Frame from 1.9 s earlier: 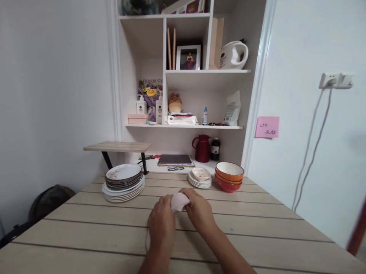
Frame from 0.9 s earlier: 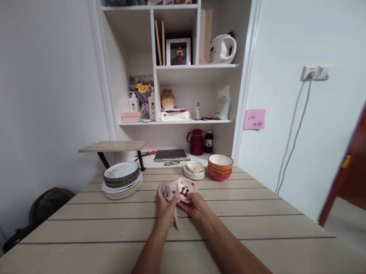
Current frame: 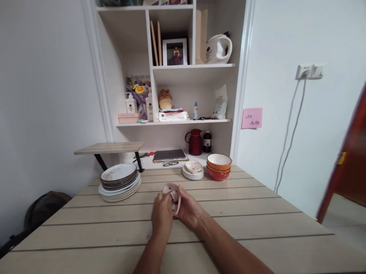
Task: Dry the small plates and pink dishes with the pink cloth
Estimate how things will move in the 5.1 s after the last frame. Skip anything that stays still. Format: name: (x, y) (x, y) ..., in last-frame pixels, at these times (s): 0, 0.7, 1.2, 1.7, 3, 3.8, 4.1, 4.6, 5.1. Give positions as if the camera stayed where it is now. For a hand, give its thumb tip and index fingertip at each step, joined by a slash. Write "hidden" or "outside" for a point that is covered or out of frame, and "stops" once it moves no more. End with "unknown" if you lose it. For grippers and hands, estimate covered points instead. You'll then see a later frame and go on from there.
small pink square dish with cartoon print: (173, 196) (177, 205) (177, 202) (173, 206) (178, 194) (178, 195) (174, 208) (176, 195) (173, 203)
pink cloth: (173, 199) (149, 224) (148, 227) (146, 231) (173, 197) (156, 210) (167, 199) (154, 214) (165, 195)
left hand: (168, 199)/(174, 195) (171, 202)/(175, 197) (171, 203)/(174, 203) (165, 199)/(164, 194) (180, 203)/(182, 202) (180, 204)/(182, 205) (167, 197)/(168, 196) (178, 204)/(180, 204) (164, 198)/(165, 198)
right hand: (179, 186)/(171, 188) (176, 189)/(168, 193) (177, 192)/(172, 194) (173, 190)/(168, 195) (183, 183)/(176, 189) (183, 183)/(177, 190) (174, 188)/(167, 194) (181, 185)/(176, 187) (175, 188)/(171, 190)

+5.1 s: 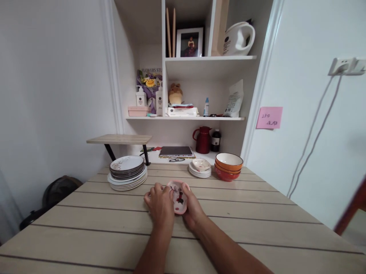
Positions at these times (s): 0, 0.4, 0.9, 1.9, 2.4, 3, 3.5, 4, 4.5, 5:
small pink square dish with cartoon print: (178, 197) (183, 193) (186, 189) (179, 190) (179, 191) (182, 191) (181, 188) stops
pink cloth: (170, 189) (160, 206) (160, 194) (170, 200) (176, 213) (178, 218) (178, 219) (176, 213) (175, 207) (175, 212)
left hand: (170, 192)/(171, 192) (186, 199)/(187, 200) (155, 184)/(158, 189) (166, 191)/(165, 185) (172, 191)/(172, 190) (174, 185)/(174, 187) (170, 193)/(173, 192) (170, 192)/(171, 187) (169, 191)/(168, 185) (174, 187)/(172, 186)
right hand: (182, 183)/(177, 185) (188, 180)/(181, 185) (188, 188)/(187, 179) (179, 196)/(175, 186) (182, 196)/(172, 188) (186, 194)/(179, 180) (186, 194)/(180, 178) (182, 195)/(177, 187) (183, 193)/(179, 183) (184, 187)/(183, 181)

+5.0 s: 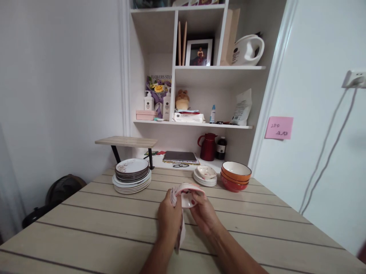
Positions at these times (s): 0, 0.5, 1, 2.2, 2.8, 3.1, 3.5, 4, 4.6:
pink cloth: (180, 221) (181, 198) (178, 210) (176, 215) (178, 222) (176, 208) (177, 201) (177, 203) (178, 212)
left hand: (179, 194)/(177, 192) (173, 200)/(177, 194) (176, 194)/(171, 188) (172, 196)/(172, 193) (176, 190)/(176, 192) (175, 197)/(175, 193) (176, 195)/(173, 192) (174, 199)/(176, 196) (176, 193)/(172, 191)
right hand: (190, 194)/(189, 188) (192, 199)/(186, 193) (189, 197)/(185, 188) (190, 195)/(189, 180) (192, 195)/(188, 183) (193, 198)/(190, 180) (194, 194)/(189, 184) (195, 197)/(193, 180) (189, 197)/(187, 188)

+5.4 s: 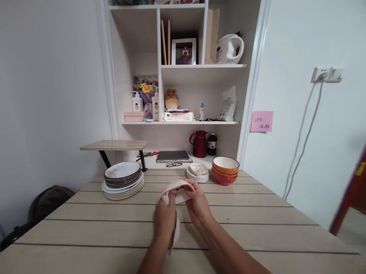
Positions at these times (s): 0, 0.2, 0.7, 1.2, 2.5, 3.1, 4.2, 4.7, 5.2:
small pink square dish with cartoon print: (180, 190) (179, 191) (177, 190) (180, 192) (183, 195) (183, 195) (178, 201) (175, 195) (184, 193)
pink cloth: (176, 221) (177, 223) (174, 227) (174, 226) hidden (181, 210) (175, 203) (180, 214) (183, 209)
right hand: (184, 191)/(184, 183) (183, 189)/(184, 183) (186, 185)/(182, 180) (185, 185)/(183, 181) (189, 185)/(180, 187) (187, 184)/(180, 190) (180, 189)/(177, 191) (182, 188)/(180, 188) (192, 182)/(188, 183)

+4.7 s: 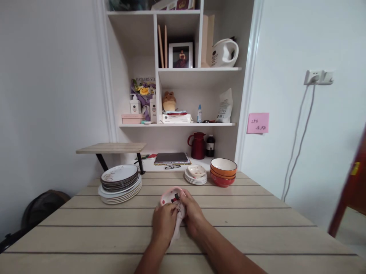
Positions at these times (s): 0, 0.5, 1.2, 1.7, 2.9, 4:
small pink square dish with cartoon print: (173, 199) (182, 196) (177, 194) (181, 200) stops
pink cloth: (178, 218) (181, 212) (184, 205) (171, 203) (151, 225) (177, 209)
right hand: (180, 191)/(178, 191) (190, 185)/(186, 186) (185, 187)/(183, 191) (187, 186)/(185, 188) (184, 189)/(183, 189) (186, 195)/(184, 192)

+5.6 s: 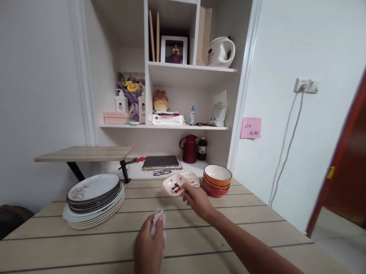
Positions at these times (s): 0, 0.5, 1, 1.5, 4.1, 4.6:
small pink square dish with cartoon print: (176, 185) (188, 175) (188, 178) (189, 177) (184, 180) (184, 180)
pink cloth: (159, 226) (168, 230) (174, 233) (177, 236) (144, 261) (159, 228)
white floral plate with dark rim: (94, 187) (94, 187) (94, 187) (94, 187) (113, 187) (146, 194)
left hand: (160, 217)/(160, 215) (168, 224)/(170, 224) (172, 234)/(175, 231) (175, 240)/(179, 236) (178, 243)/(177, 235) (155, 219)/(163, 221)
right hand: (185, 195)/(180, 194) (193, 178)/(191, 178) (194, 185)/(191, 180) (196, 186)/(194, 183) (127, 181)/(133, 169) (161, 191)/(166, 174)

